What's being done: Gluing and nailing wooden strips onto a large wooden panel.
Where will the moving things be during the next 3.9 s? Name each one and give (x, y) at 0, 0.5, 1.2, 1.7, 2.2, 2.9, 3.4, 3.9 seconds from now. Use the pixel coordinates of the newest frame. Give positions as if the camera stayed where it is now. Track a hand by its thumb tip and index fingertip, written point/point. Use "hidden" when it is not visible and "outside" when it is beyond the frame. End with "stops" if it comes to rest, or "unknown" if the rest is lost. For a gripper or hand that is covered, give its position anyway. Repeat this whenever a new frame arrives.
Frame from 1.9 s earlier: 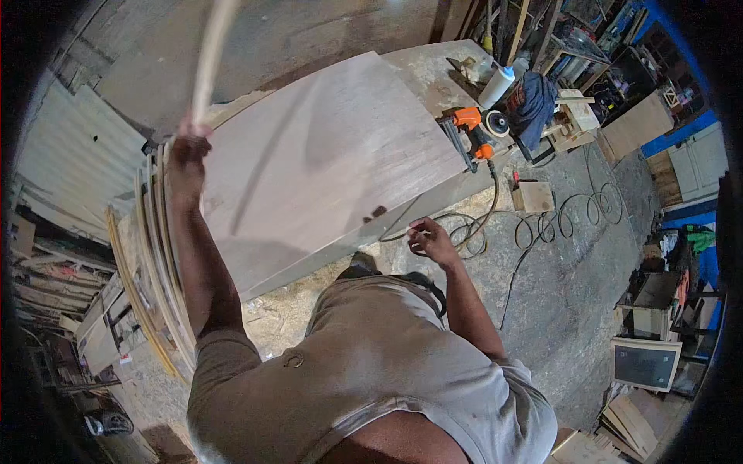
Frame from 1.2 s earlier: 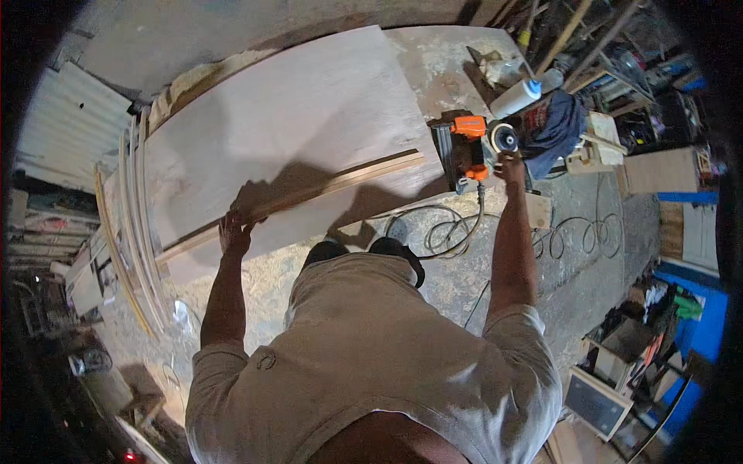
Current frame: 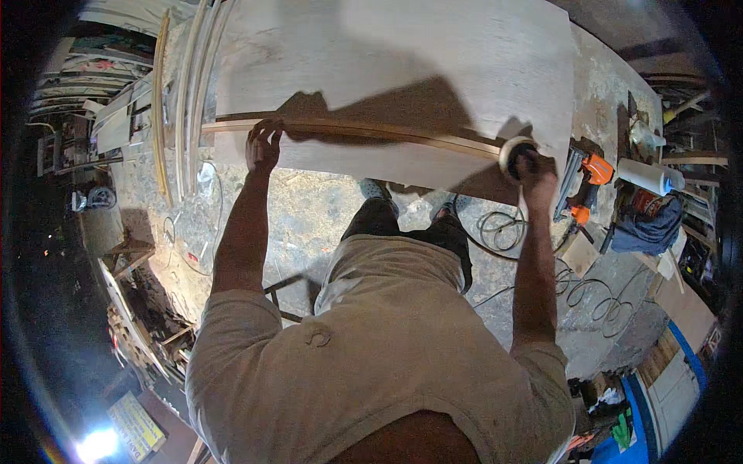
long reddish wooden strip: (366, 133) (351, 132) (342, 130) (386, 128) (404, 133) (414, 137) (412, 145) (398, 147)
long reddish wooden strip: (366, 128) (376, 125) (367, 116) (395, 113) (384, 120) (393, 125) (392, 133) (382, 129)
round sanding disc: (519, 158) (407, 122) (516, 155) (603, 244) (610, 186) (608, 193) stops
left hand: (280, 133)/(278, 124) (285, 140)/(285, 127) (294, 131)/(293, 119) (369, 144)/(361, 116) (379, 134)/(382, 125) (380, 136)/(383, 125) (376, 147)/(376, 138) (383, 148)/(385, 138)
right hand: (523, 160)/(533, 153) (411, 132)/(420, 127) (534, 180)/(548, 184) (598, 211)/(598, 222) (609, 184)/(610, 186) (544, 169)/(546, 165) (539, 188)/(541, 182) (541, 194)/(549, 192)

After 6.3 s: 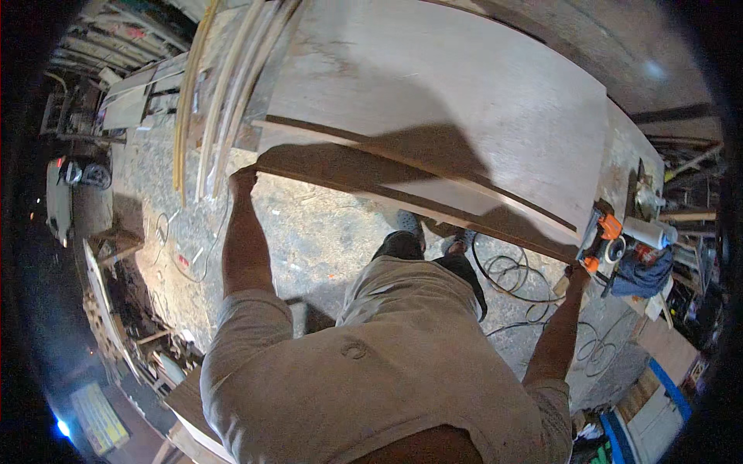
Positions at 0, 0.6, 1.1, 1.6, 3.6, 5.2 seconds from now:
long reddish wooden strip: (412, 205) (421, 210) (433, 210) (429, 184) (426, 153) (426, 153)
white glue bottle with blue cap: (644, 232) (644, 232) (644, 232) (644, 232) (651, 230) (588, 11)
left hand: (255, 168)/(254, 166) (262, 169)/(261, 169) (254, 156)/(256, 153) (254, 145)/(253, 139) (417, 228)/(415, 214) (370, 247)/(374, 242)
right hand: (575, 261)/(572, 261) (579, 265)/(575, 273) (591, 263)/(587, 266) (583, 250)/(583, 244) (658, 210)/(674, 212) (519, 37)/outside

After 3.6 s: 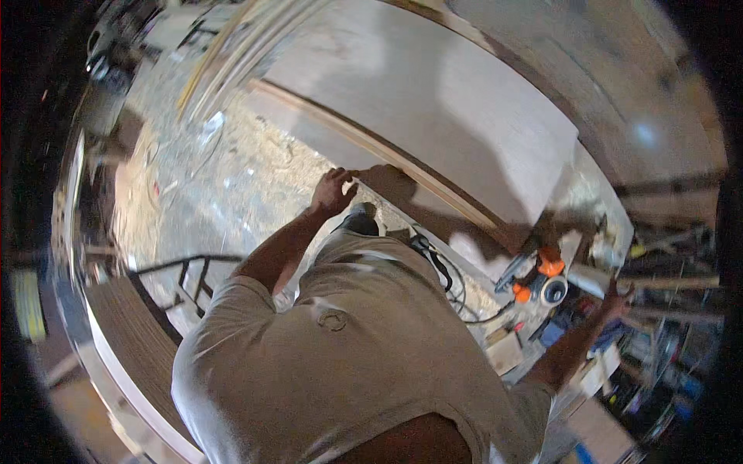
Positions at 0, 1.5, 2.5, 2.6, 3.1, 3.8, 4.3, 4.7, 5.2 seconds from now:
long reddish wooden strip: (389, 160) (389, 160) (371, 132) (379, 132) (374, 135) (334, 131) (340, 76) (394, 83) (404, 71)
white glue bottle with blue cap: (590, 282) outside (330, 89) (364, 83) (450, 134) (476, 133) stops
long tan wooden strip: (281, 49) (281, 49) (281, 49) (281, 49) (281, 49) (281, 49) (281, 49) (292, 50) (295, 63)
left hand: (344, 188)/(346, 176) (302, 203)/(308, 202) (325, 128)/(331, 137) (341, 124)/(340, 135) (334, 121)/(332, 129) (299, 122)/(307, 134) (238, 107)/(238, 106) (236, 98)/(232, 92) (246, 94)/(254, 88)
right hand: (603, 265)/(620, 271) (427, 11)/outside (343, 117)/(355, 98) (372, 113)/(392, 86) (446, 150)/(467, 131) (383, 173)/(390, 153) (359, 140)/(371, 130) (342, 143)/(349, 135) (333, 140)/(340, 138)

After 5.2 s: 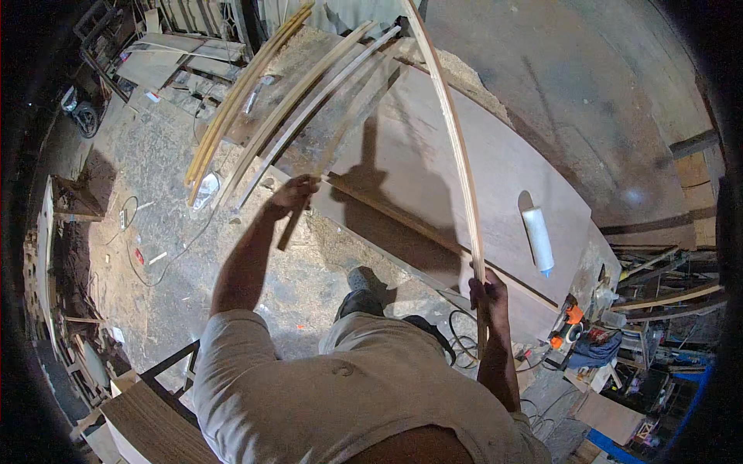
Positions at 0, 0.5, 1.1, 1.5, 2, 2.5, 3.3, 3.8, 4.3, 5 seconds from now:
long reddish wooden strip: (461, 162) (492, 200) (519, 273) (523, 292) (513, 312) (495, 312) (473, 268) (437, 286) (428, 286) (469, 204)
long tan wooden strip: (337, 139) (413, 160) (514, 243) (527, 251) (493, 271) (465, 276) (442, 188) (373, 226) (353, 228) (313, 140)
left hand: (309, 191)/(311, 179) (423, 244)/(426, 228) (530, 359)/(547, 307) (532, 382)/(555, 325) (521, 393)/(544, 336) (512, 403)/(529, 335) (498, 375)/(503, 315) (476, 388)/(472, 317) (469, 387)/(465, 315) (380, 271)/(383, 242)
right hand: (472, 279)/(470, 272) (488, 307)/(499, 293) (515, 380)/(533, 372) (511, 394)/(534, 390) (505, 401)/(530, 399) (496, 397)/(520, 394) (487, 382)/(509, 374) (476, 386)/(495, 382) (474, 385)/(491, 380) (497, 349)/(507, 340)

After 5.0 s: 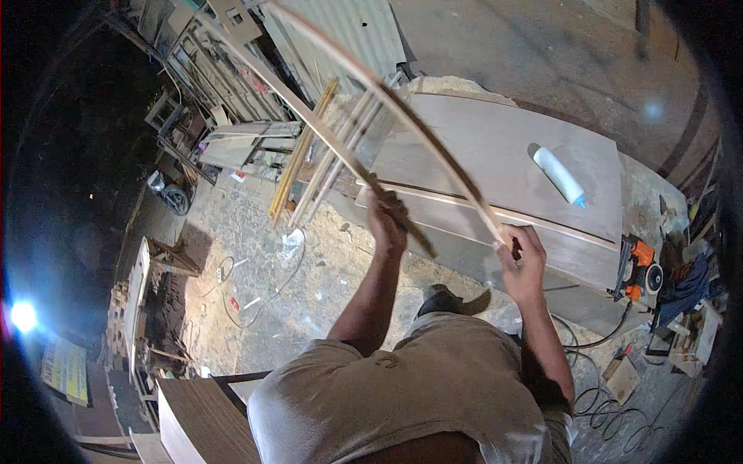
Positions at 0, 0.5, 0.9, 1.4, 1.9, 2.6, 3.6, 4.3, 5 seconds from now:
long reddish wooden strip: (418, 131) (493, 162) (476, 155) (452, 144) (439, 155) (427, 171) (408, 166) (414, 163) (400, 166)
long tan wooden strip: (325, 133) (338, 158) (364, 159) (364, 150) (366, 139) (350, 165) (353, 170) stops
left hand: (372, 191)/(377, 178) (343, 244)/(339, 239) (331, 231)/(330, 224) (336, 203)/(335, 197) (335, 202)/(330, 200) (335, 222)/(328, 220) (321, 234)/(323, 236) (311, 226)/(311, 233) (314, 228)/(312, 232)
right hand: (500, 247)/(505, 231) (541, 278)/(546, 269) (519, 245)/(523, 236) (485, 237)/(489, 228) (485, 243)/(489, 233) (478, 243)/(481, 234) (470, 208)/(471, 199) (474, 206)/(474, 198) (464, 206)/(464, 196)

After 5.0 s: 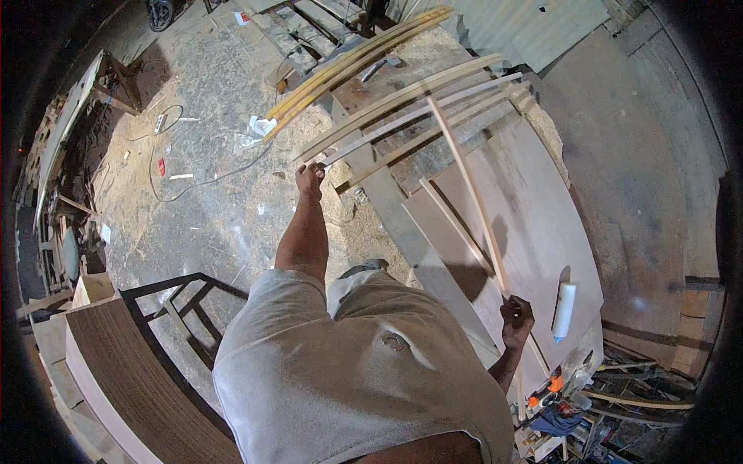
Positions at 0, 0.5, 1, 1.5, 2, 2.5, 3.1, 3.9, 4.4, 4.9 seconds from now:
long reddish wooden strip: (478, 203) (437, 218) (469, 194) (462, 209) (476, 205) (466, 259) (475, 261) (520, 216) (453, 175) (438, 171)
long reddish wooden strip: (478, 255) (478, 255) (478, 255) (478, 255) (478, 255) (478, 255) (478, 255) (523, 216) (458, 179) (441, 175)
left hand: (317, 163)/(309, 163) (319, 168)/(318, 170) (344, 203)/(347, 205) (421, 218)/(417, 216) (393, 192)/(389, 190) (391, 216)/(387, 214) (371, 251)/(367, 249) (370, 245)/(366, 242) (303, 201)/(305, 203) (311, 172)/(309, 170)
right hand: (506, 306)/(512, 298) (489, 299)/(492, 293) (505, 302)/(509, 294) (499, 305)/(505, 299) (496, 306)/(502, 299) (503, 330)/(505, 326) (512, 324)/(518, 321) (508, 244)/(517, 244) (459, 150)/(475, 158) (445, 152)/(467, 162)

